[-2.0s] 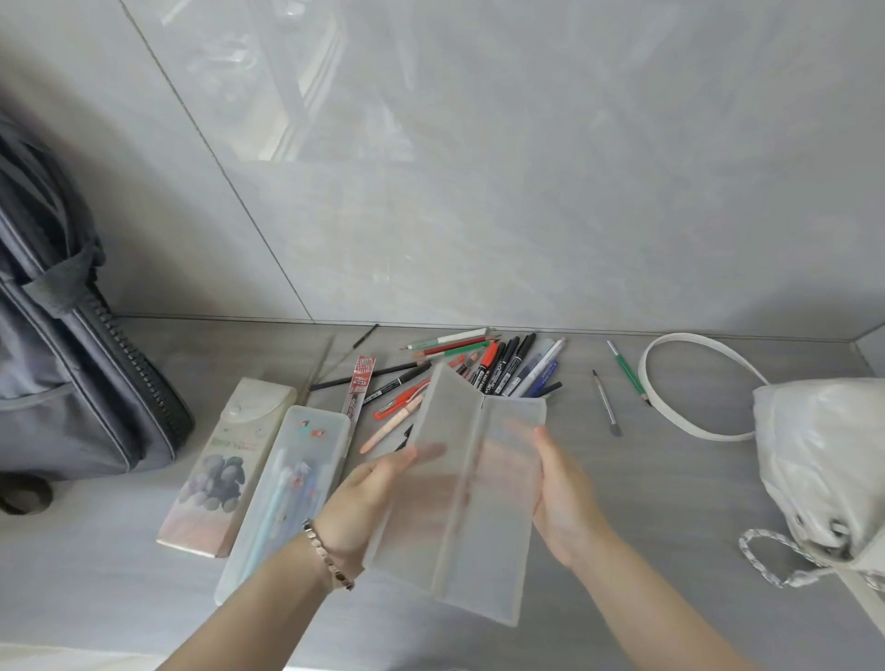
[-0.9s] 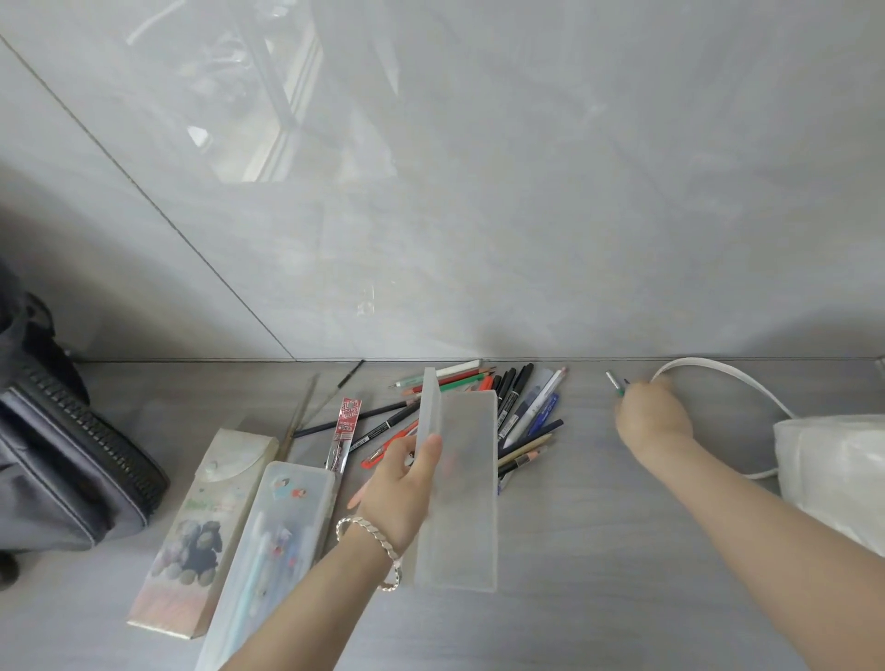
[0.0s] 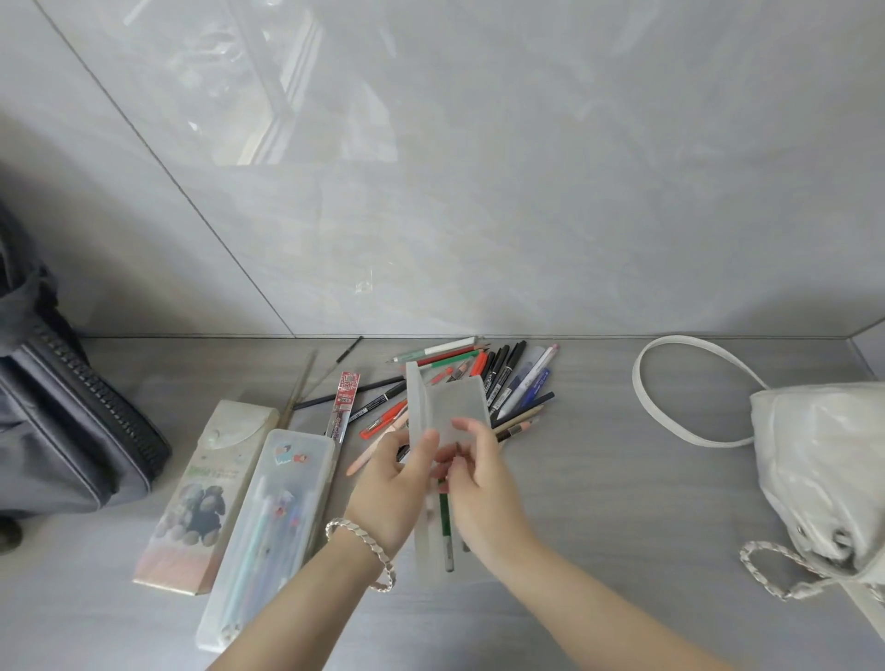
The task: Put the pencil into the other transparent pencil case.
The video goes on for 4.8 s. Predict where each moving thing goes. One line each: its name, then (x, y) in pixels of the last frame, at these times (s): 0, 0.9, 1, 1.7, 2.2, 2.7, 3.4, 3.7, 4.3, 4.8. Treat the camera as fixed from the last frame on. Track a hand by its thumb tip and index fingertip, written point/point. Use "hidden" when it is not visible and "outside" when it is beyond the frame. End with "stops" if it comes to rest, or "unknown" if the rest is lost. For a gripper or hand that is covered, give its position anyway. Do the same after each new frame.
frosted transparent pencil case: (442, 473) (366, 431) (364, 430) (391, 450) (394, 461) (396, 462) (340, 441) (346, 451) (355, 470) (408, 493)
short green and grey pencils: (445, 512) (350, 445) (345, 443) (371, 476) (376, 495) (379, 510) (314, 460) (315, 471) (328, 505) (383, 540)
red and green pencils: (449, 357) (426, 361) (421, 362) (408, 465) (401, 469) (399, 468) (346, 452) (350, 467) (361, 487) (414, 516)
bunch of black pencils: hidden (433, 409) (433, 409) hidden hidden hidden (427, 423) (425, 433) (459, 401) (440, 496)
left hand: (427, 426)/(431, 438) (345, 377)/(337, 386) (330, 382)/(328, 387) (354, 395)/(360, 419) (358, 405)/(362, 421) (374, 413)/(367, 422) (302, 396)/(308, 409) (307, 403)/(314, 414) (315, 417)/(322, 444) (366, 426)/(371, 436)
right hand: (451, 454)/(435, 428) (453, 352)/(435, 344) (455, 353)/(432, 341) (420, 441)/(408, 455) (429, 493)/(405, 467) (406, 488)/(396, 467) (450, 404)/(436, 388) (447, 394)/(423, 390) (538, 401)/(520, 380) (462, 427)/(446, 436)

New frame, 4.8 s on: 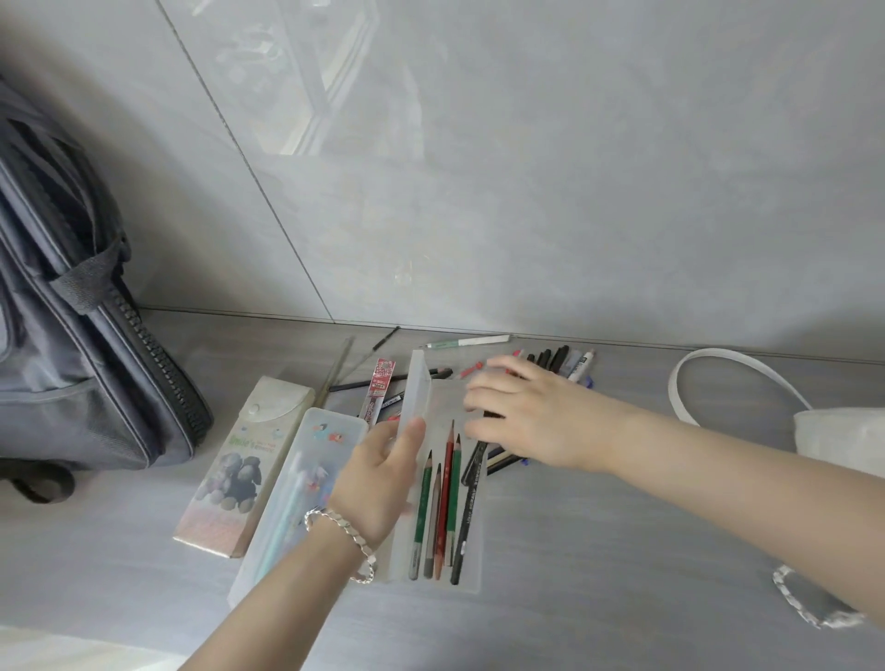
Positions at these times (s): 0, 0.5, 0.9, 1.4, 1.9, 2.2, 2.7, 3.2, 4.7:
frosted transparent pencil case: (442, 477) (448, 471) (444, 476) (447, 485) (445, 474) (453, 480) (455, 487) (393, 466) (411, 465)
short green and grey pencils: (426, 515) (434, 510) (432, 517) (448, 538) (446, 523) (440, 522) (438, 524) (383, 502) (403, 512)
red and green pencils: (448, 499) (449, 492) (446, 499) (457, 509) (459, 495) (456, 500) (463, 515) (409, 480) hidden
bunch of black pencils: (473, 484) (468, 485) (466, 487) (459, 474) (459, 453) (471, 490) (468, 512) (417, 477) (430, 501)
left hand: (408, 408)/(408, 420) (409, 408)/(400, 414) (415, 417)/(408, 430) (445, 442)/(428, 435) (435, 428)/(422, 432) (437, 427)/(426, 432) (428, 428)/(420, 435) (358, 413)/(351, 418) (387, 410)/(381, 421)
right hand: (500, 418)/(482, 426) (470, 491)/(451, 477) (477, 507)/(452, 489) (472, 473)/(466, 456) (477, 448)/(468, 418) (467, 435)/(468, 412) (427, 433)/(425, 410) (449, 417)/(440, 402) (424, 505)/(414, 503)

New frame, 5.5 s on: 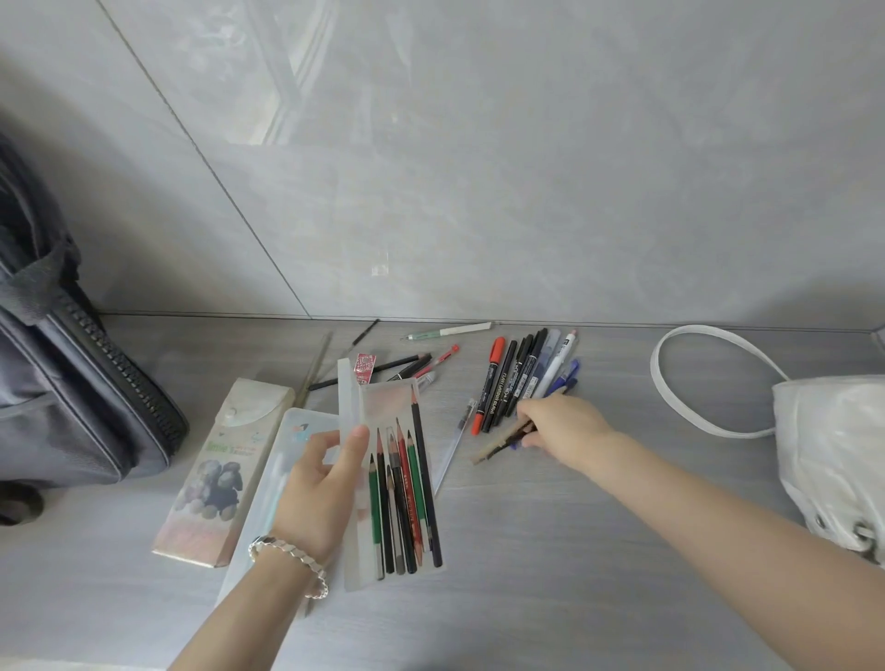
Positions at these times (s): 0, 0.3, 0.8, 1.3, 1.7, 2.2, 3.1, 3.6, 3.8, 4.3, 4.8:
frosted transparent pencil case: (391, 473) (406, 479) (450, 480) (460, 484) (451, 483) (360, 468) (431, 477) (421, 483) (421, 493) (453, 477) (434, 462)
short green and grey pencils: (378, 515) (392, 521) (434, 518) (440, 527) (445, 522) (342, 506) (418, 515) (406, 519) (405, 529) (448, 518) (434, 508)
red and green pencils: (411, 491) (427, 500) hidden hidden hidden (377, 489) (417, 497) (440, 502) (439, 513) hidden hidden
bunch of black pencils: (419, 484) (435, 493) (461, 512) (465, 521) (465, 515) (368, 496) (443, 508) (430, 512) (428, 524) (468, 513) (412, 475)
natural wood pencil: (519, 433) (567, 440) (503, 512) (504, 484) (469, 471) (436, 459) (466, 482) (458, 494) (452, 505) (473, 424) (393, 388)
dark navy pencil: (532, 419) (559, 440) (483, 484) (494, 496) (497, 480) (383, 474) (458, 484) (447, 491) (441, 502) (468, 470) (429, 439)
black pencil: (512, 440) (512, 440) (512, 440) (512, 440) (512, 440) (512, 440) (512, 440) (509, 440) (517, 453) (481, 488) (435, 444)
left hand: (354, 420)/(348, 420) (373, 425)/(365, 425) (421, 422)/(412, 423) (434, 424)/(436, 432) (429, 425)/(427, 429) (331, 411)/(319, 412) (398, 416)/(398, 424) (387, 422)/(374, 418) (390, 435)/(383, 435) (420, 421)/(421, 431) (401, 412)/(404, 425)
right hand: (525, 435)/(525, 424) (555, 433)/(536, 417) (502, 487)/(459, 455) (508, 477)/(459, 432) (465, 470)/(476, 417) (446, 457)/(449, 431) (479, 465)/(450, 435) (503, 424)/(502, 424) (513, 425)/(514, 429) (466, 460)/(473, 414) (429, 444)/(476, 388)

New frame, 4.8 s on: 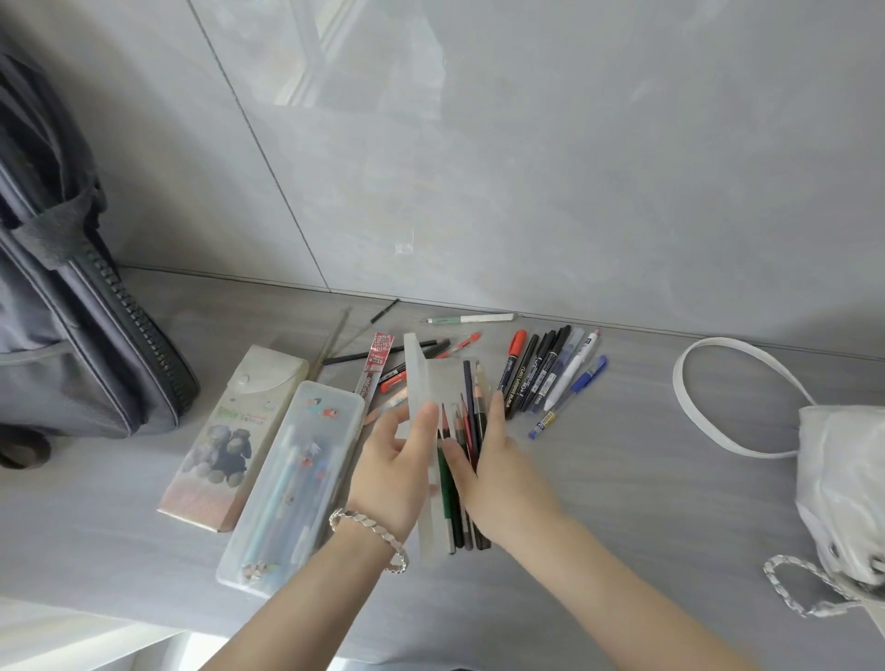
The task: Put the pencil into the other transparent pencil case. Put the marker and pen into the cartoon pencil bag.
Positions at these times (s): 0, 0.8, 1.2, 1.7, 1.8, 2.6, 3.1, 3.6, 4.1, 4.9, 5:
frosted transparent pencil case: (449, 450) (332, 366) (391, 402) (463, 469) (464, 467) (451, 421) (474, 417) (423, 429) (270, 441) (284, 449) (284, 449)
cartoon pencil bag: (232, 437) (232, 437) (232, 437) (232, 437) (232, 437) (232, 437) (232, 437) (232, 437) (228, 424) (220, 402) (225, 377)
short green and grey pencils: (447, 495) (325, 400) (374, 436) (443, 503) (445, 501) (448, 462) hidden hidden hidden hidden hidden
bunch of black pencils: (428, 461) (348, 396) (397, 433) (465, 500) (470, 500) (467, 452) hidden hidden hidden hidden hidden
natural wood pencil: (449, 391) (373, 372) (427, 410) (504, 506) (506, 475) (487, 408) hidden hidden hidden hidden hidden
dark navy pencil: (473, 429) (359, 364) (411, 400) (482, 465) (485, 459) (468, 412) hidden hidden hidden hidden hidden
black pencil: (481, 436) (341, 348) (406, 398) (502, 490) (506, 490) (505, 446) hidden hidden hidden hidden hidden
black pencil: (380, 351) (397, 328) (493, 298) (475, 464) (465, 479) (457, 440) hidden hidden hidden hidden hidden
left hand: (422, 396)/(422, 409) (299, 325)/(318, 338) (361, 345)/(366, 378) (434, 400)/(446, 420) (434, 401)/(434, 404) (416, 365)/(407, 376) (517, 455)/(445, 355) (444, 459)/(396, 378) (256, 425)/(248, 410) (250, 409)/(197, 380) (254, 374)/(210, 348)
right hand: (446, 431)/(496, 378) (423, 331)/(420, 322) (527, 249)/(517, 259) (460, 408)/(470, 378) (473, 418)/(503, 364) (507, 432)/(484, 418) (494, 438)/(455, 469) (467, 462)/(448, 476) (461, 469)/(440, 471) (458, 469)/(437, 471) (453, 470)/(434, 472)

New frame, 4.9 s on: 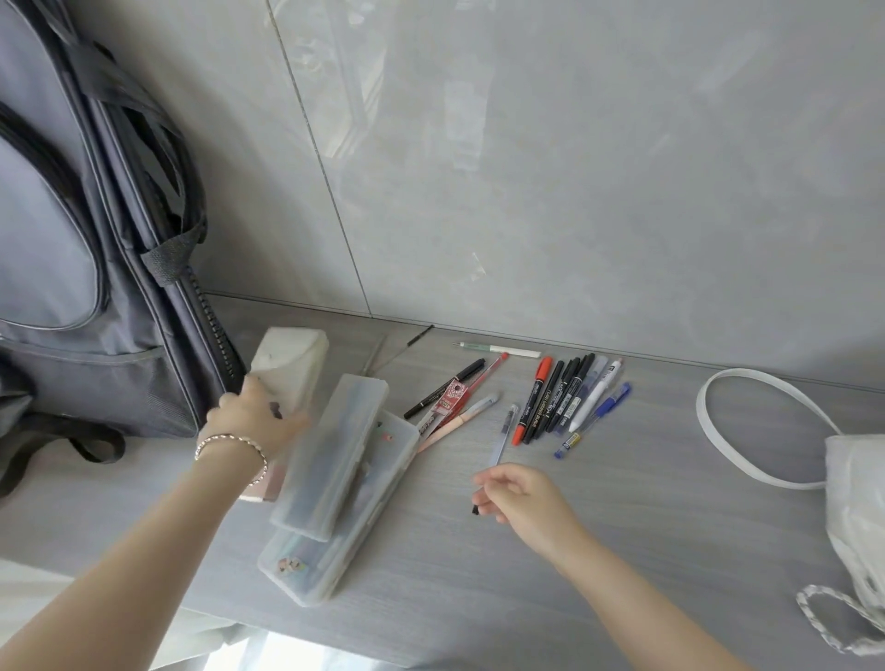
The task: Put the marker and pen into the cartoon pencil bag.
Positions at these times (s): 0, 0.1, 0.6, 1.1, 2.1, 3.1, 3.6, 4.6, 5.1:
cartoon pencil bag: (277, 408) (285, 384) (490, 486) (479, 482) (431, 491) (480, 513) (464, 507) (437, 502) (456, 517)
bunch of white, blue and black pens: (593, 396) (593, 396) (593, 396) (593, 396) (593, 401) (579, 430) (510, 459) (485, 445) (510, 480)
bunch of black markers: (556, 397) (556, 397) (556, 397) (556, 397) (556, 397) (556, 397) (556, 397) (576, 367) (512, 434)
left hand: (303, 414)/(259, 388) (312, 381)/(275, 358) (504, 530)/(505, 429) (440, 538)/(461, 418) (432, 408)/(430, 440) (490, 412)/(485, 447) (470, 406)/(472, 439) (435, 410)/(434, 445) (464, 415)/(468, 443)
right hand: (488, 479)/(468, 480) (483, 480)/(466, 481) (527, 451)/(545, 404) (698, 402)/(680, 432) (579, 402)/(589, 400) (595, 361)/(624, 337) (514, 425)/(499, 415) (574, 329)/(579, 337) (489, 413)/(514, 378)

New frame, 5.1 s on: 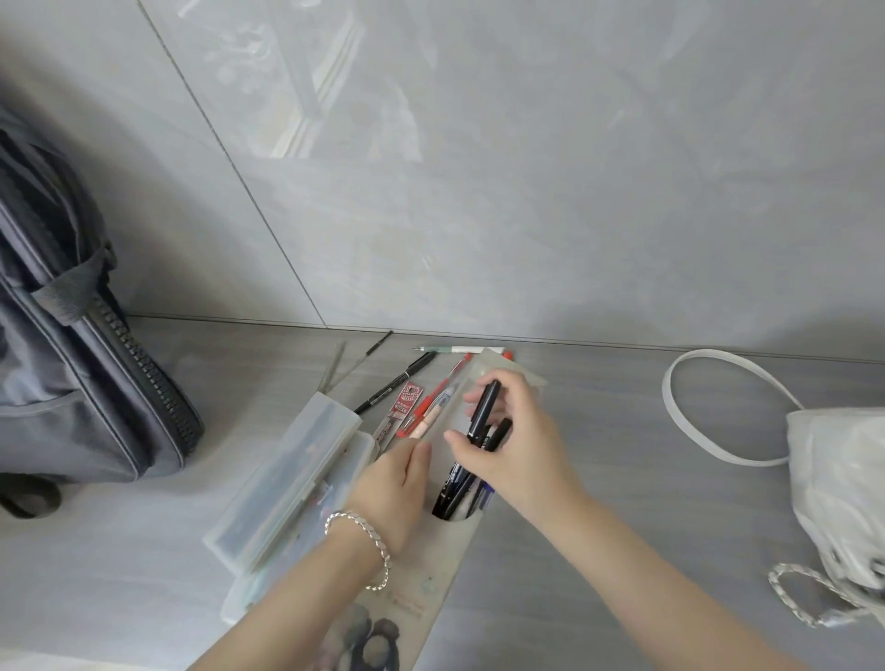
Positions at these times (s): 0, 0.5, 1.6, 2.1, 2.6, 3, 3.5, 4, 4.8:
cartoon pencil bag: (422, 542) (363, 504) (365, 541) (419, 568) (402, 551) (383, 535) (318, 498) (323, 492) (408, 537)
bunch of white, blue and black pens: (477, 494) (418, 428) (417, 468) (465, 521) (462, 493) (435, 466) (364, 415) (367, 417) (456, 485)
bunch of black markers: (472, 451) (386, 426) (378, 475) (441, 518) (421, 498) (388, 474) (315, 415) (313, 411) (399, 452)
red-capped marker: (495, 393) (490, 396) (484, 426) (461, 478) (433, 471) (401, 438) (313, 411) (315, 408) hidden
clear gel pen: (457, 477) (457, 477) (466, 410) (459, 450) (403, 448) (389, 445) hidden hidden hidden
red pen and pink pen: (438, 400) (438, 400) (438, 400) (438, 400) (438, 400) (434, 404) (430, 409) (435, 408) (439, 447)
left hand: (422, 432)/(430, 461) (354, 411)/(352, 446) (353, 449)/(351, 485) (420, 451)/(421, 494) (406, 438)/(406, 478) (375, 430)/(372, 470) (297, 408)/(301, 445) (302, 410)/(307, 442) (397, 429)/(398, 471)
right hand: (445, 431)/(467, 393) (501, 359)/(507, 356) (480, 381)/(471, 380) (445, 446)/(453, 430) (475, 382)/(484, 353) (431, 394)/(419, 368) (430, 415)/(448, 393) (445, 416)/(427, 407) (436, 406)/(445, 379)

